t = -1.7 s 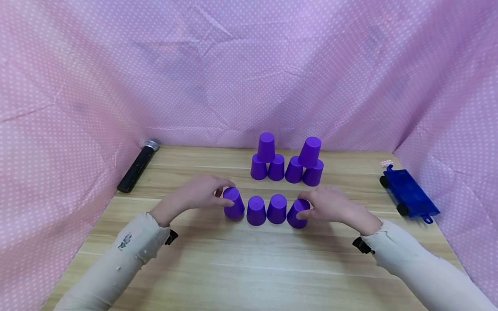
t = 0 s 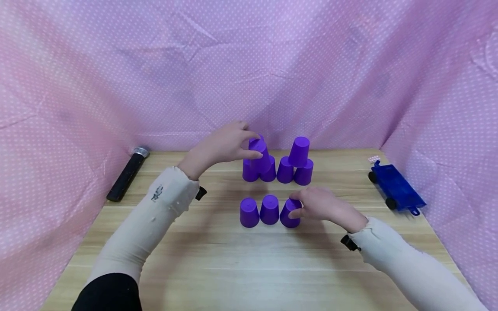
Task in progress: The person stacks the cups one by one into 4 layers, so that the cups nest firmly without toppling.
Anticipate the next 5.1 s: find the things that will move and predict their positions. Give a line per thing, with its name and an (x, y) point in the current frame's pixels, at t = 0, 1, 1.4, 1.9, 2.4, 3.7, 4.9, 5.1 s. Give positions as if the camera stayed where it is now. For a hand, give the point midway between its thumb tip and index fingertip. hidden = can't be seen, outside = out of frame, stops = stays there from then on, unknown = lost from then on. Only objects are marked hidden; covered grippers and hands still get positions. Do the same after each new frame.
purple plastic cup: (259, 155) (274, 150) stops
left hand: (258, 149) (277, 142) (280, 142) (281, 143) (282, 142) (281, 141) (252, 179) (247, 195)

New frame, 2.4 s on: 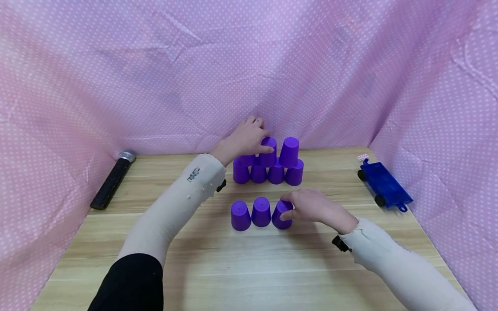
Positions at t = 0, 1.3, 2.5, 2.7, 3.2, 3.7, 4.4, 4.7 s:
purple plastic cup: (282, 214) (282, 214) (282, 214) (282, 214) (282, 214) (281, 215) (285, 191) (288, 164)
left hand: (271, 143) (270, 142) (241, 182) (237, 198) (239, 215) stops
right hand: (282, 216) (282, 216) (279, 214) (279, 213) (279, 214) (279, 213) (283, 187) (286, 156)

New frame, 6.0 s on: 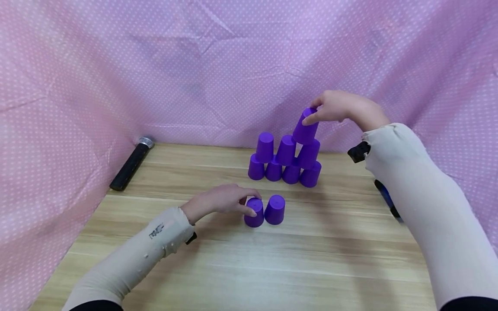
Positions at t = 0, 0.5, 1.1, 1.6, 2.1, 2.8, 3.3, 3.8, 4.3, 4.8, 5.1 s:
purple plastic cup: (254, 213) (254, 213) (254, 213) (254, 213) (254, 213) (254, 213) (254, 213) (254, 213) (254, 213) (254, 213) (248, 204)
left hand: (256, 210) (256, 210) (256, 210) (256, 210) (256, 210) (256, 210) (256, 210) (257, 210) (257, 209) (256, 209) (251, 198)
right hand: (306, 114) (303, 117) (303, 120) (303, 121) (302, 118) (305, 116) (296, 133) (275, 196) (274, 211) stops

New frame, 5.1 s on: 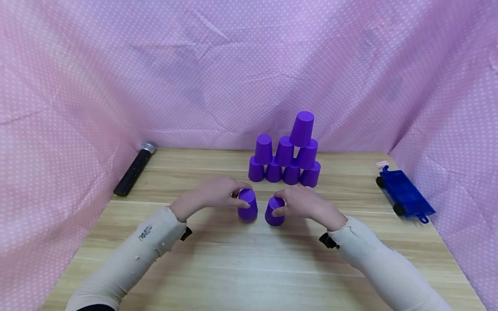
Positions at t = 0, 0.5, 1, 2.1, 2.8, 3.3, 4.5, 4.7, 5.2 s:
purple plastic cup: (247, 205) (250, 165) (260, 145) (276, 126) stops
left hand: (250, 199) (253, 161) (261, 140) (275, 120) (276, 121) (276, 120) (278, 119) (279, 118) (269, 97)

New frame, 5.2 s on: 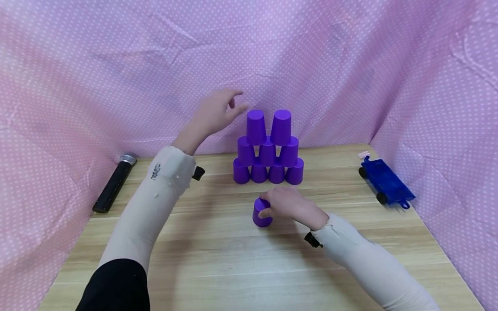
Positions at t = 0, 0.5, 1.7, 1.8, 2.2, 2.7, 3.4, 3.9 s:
purple plastic cup: (262, 213) (262, 213) (261, 211) (261, 212) (267, 206) (289, 169) (293, 132) hidden
left hand: (243, 98) (220, 150) (237, 179) stops
right hand: (260, 214) (260, 213) (259, 213) (259, 213) (266, 205) (286, 166) (292, 124) unknown

